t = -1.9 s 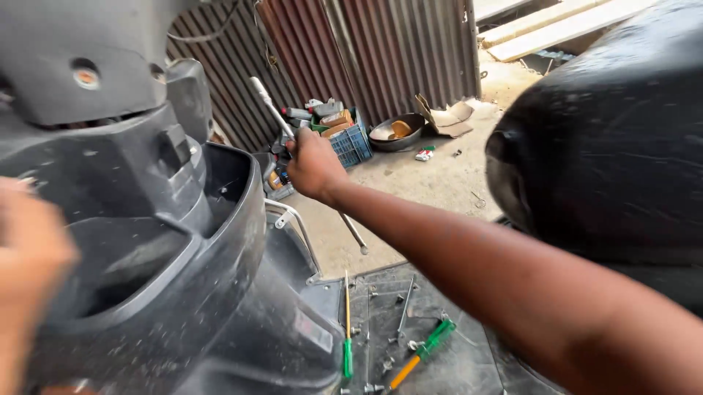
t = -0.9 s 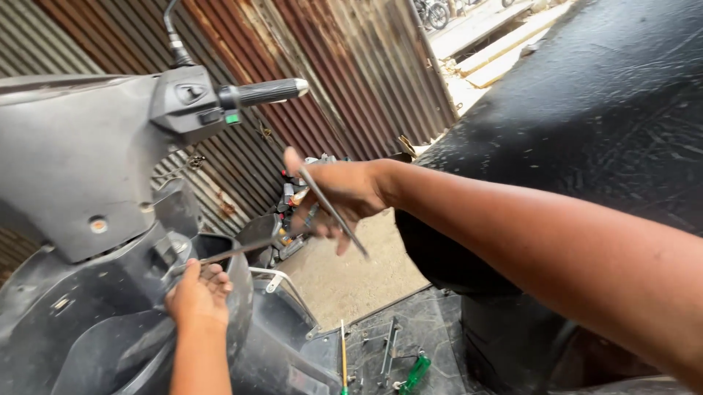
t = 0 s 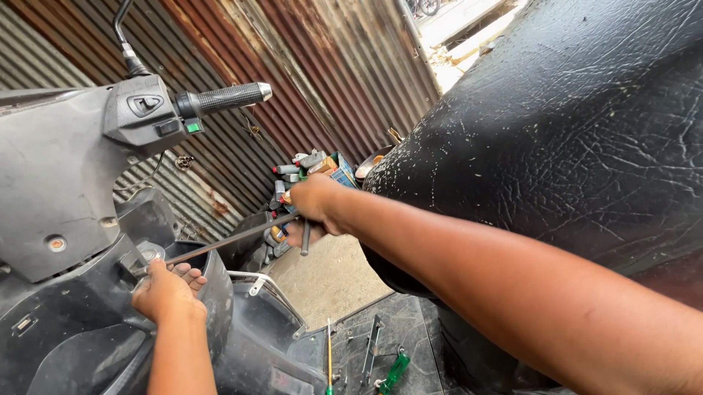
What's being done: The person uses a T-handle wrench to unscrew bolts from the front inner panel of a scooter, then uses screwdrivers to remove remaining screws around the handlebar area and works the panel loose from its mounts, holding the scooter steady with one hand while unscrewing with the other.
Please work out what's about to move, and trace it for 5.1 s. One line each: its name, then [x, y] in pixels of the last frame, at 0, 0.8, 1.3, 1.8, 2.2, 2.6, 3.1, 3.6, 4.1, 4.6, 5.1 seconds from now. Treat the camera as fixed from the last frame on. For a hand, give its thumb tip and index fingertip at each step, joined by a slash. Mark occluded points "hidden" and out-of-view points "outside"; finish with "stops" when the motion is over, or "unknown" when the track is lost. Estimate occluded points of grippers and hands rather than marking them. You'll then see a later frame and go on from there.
metal T-handle wrench: [236, 237] [227, 235] [251, 199] [220, 208] [232, 199] [209, 214] [235, 214] [245, 212] [243, 212] [236, 205] [247, 202]
left hand: [155, 259]/[173, 263] [321, 164]/[321, 174] [296, 141]/[298, 144] [300, 138]/[303, 128] [305, 125]/[308, 106] [223, 161]/[237, 150] [209, 214]/[234, 212] [213, 217]/[234, 211] [209, 219]/[227, 214] [191, 219]/[212, 212] [186, 222]/[208, 216]
right hand: [297, 197]/[293, 208] [301, 188]/[297, 204] [314, 163]/[312, 169] [282, 177]/[281, 181] [286, 164]/[285, 171] [273, 181]/[276, 183] [303, 204]/[285, 192] [294, 204]/[298, 197] [269, 198]/[274, 190] [281, 194]/[276, 190] [292, 186]/[283, 183]

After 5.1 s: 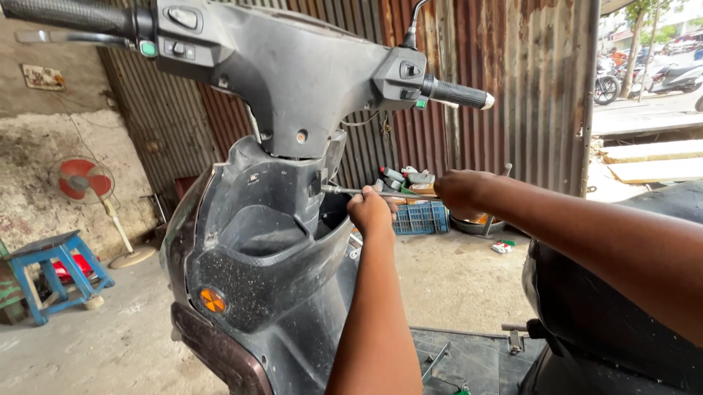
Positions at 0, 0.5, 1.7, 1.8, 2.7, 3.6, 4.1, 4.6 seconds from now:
metal T-handle wrench: [415, 195] [410, 197] [426, 199] [428, 197] [437, 179] [462, 343] hidden hidden
left hand: [365, 185]/[382, 190] [362, 188]/[377, 193] [319, 201]/[332, 194] [319, 201]/[333, 192] [342, 216]/[358, 215] [350, 334]/[351, 336] [279, 194]/[269, 169] [251, 150]/[252, 159]
right hand: [457, 202]/[447, 196] [449, 198]/[447, 197] [450, 220]/[453, 204] [447, 217]/[452, 205] [445, 189]/[448, 181] [423, 348]/[421, 340] unknown

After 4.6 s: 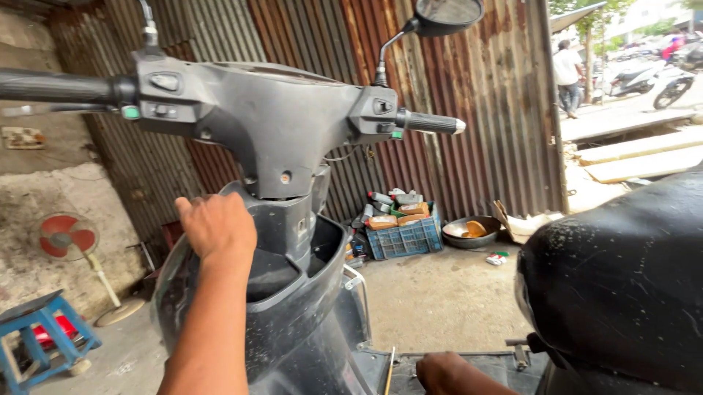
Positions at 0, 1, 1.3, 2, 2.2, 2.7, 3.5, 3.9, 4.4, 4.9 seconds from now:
dark grey scooter inner panel: [280, 302] [280, 302] [249, 340] [237, 332] [238, 330] [237, 328] [245, 323] [241, 326] stops
left hand: [232, 211]/[235, 220] [202, 318]/[206, 304] outside [199, 305]/[135, 282] [197, 310]/[137, 281] [190, 307]/[126, 280] [176, 239]/[177, 241] [166, 239]/[177, 244] [167, 241]/[177, 246] [195, 242]/[176, 248]
right hand: outside [366, 311]/[360, 301] [277, 312]/[272, 287] [236, 339]/[252, 321] [236, 340]/[251, 325] [236, 339]/[249, 322] [229, 346]/[244, 329] [229, 345]/[248, 328] [230, 352]/[253, 337] [231, 351]/[248, 330]

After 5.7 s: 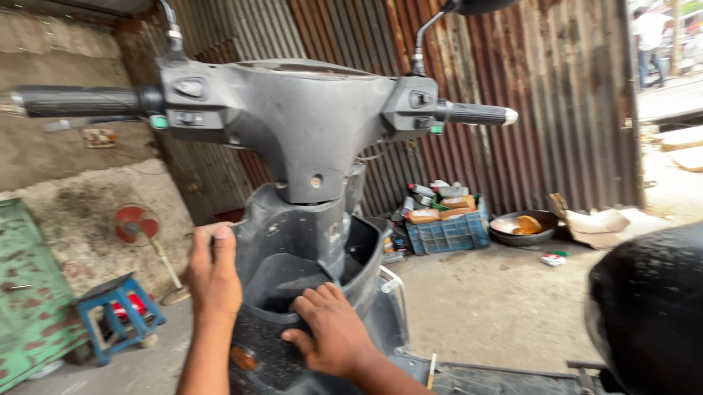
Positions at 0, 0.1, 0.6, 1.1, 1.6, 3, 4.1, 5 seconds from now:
left hand: [222, 229]/[227, 230] [220, 229]/[227, 227] [217, 228]/[225, 230] [221, 226]/[227, 230] [222, 227]/[227, 223] [229, 229]/[231, 230] [247, 230]/[222, 220] [242, 265]/[219, 233]
right hand: [282, 337]/[297, 315] [281, 327]/[295, 316] [261, 256]/[240, 204] [293, 249]/[238, 213] [284, 272]/[252, 217] [322, 276]/[334, 291] outside outside

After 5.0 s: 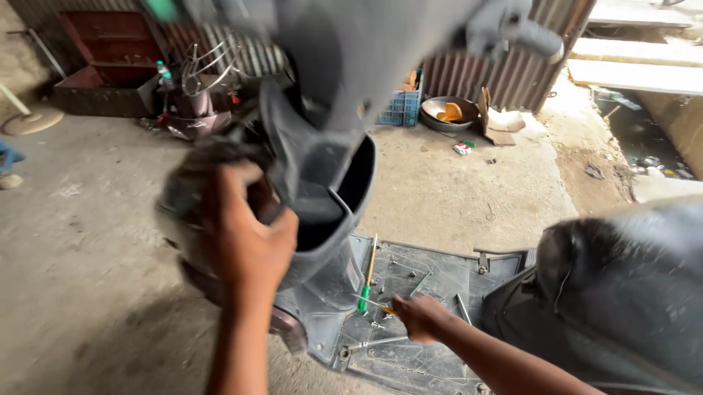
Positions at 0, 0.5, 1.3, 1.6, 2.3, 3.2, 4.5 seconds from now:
orange screwdriver with green handle: [388, 309] [386, 316] [223, 216] [255, 181] [304, 159] [316, 150] [313, 132]
scooter handlebar with mirrors: [362, 44] [362, 44] [362, 44] [362, 44] [362, 44] [362, 44] [501, 78]
left hand: [283, 207]/[255, 175] [283, 242]/[283, 201] [227, 242]/[217, 250] [224, 201]/[233, 194] [270, 161]/[295, 171] [293, 150]/[305, 156] [301, 130]/[292, 138]
right hand: [411, 323]/[400, 308] [383, 331]/[388, 327] [239, 157]/[225, 176] [304, 146]/[291, 171] [336, 149]/[319, 164] [233, 4]/[252, 3] [393, 136]/[483, 265]

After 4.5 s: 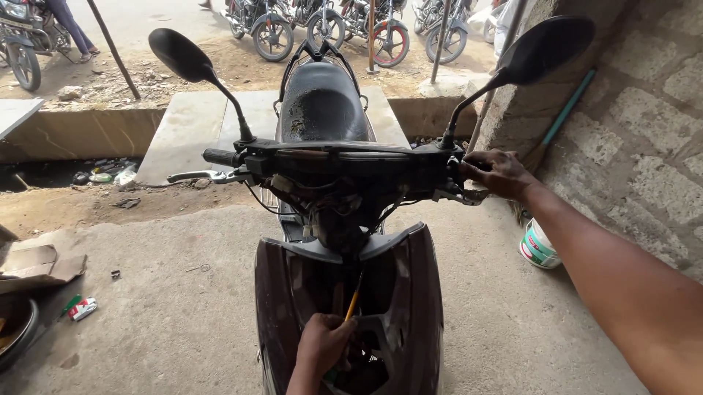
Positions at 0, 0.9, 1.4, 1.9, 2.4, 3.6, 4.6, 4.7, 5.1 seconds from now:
orange screwdriver with green handle: [351, 307] [352, 306] [353, 305] [355, 306] [355, 302] [358, 301] [365, 297] stops
left hand: [353, 319]/[353, 337] [355, 317]/[352, 338] [355, 316]/[352, 333] [344, 306]/[340, 313] [358, 312]/[350, 326] [360, 316]/[354, 325] [364, 312]/[357, 315] [362, 312]/[357, 316] [357, 308]/[358, 335]
right hand: [459, 169]/[462, 162] [452, 160]/[449, 160] [447, 152]/[449, 152] [473, 160]/[484, 152] [390, 290]/[408, 260] [404, 312]/[421, 279] [411, 319]/[428, 286] stops

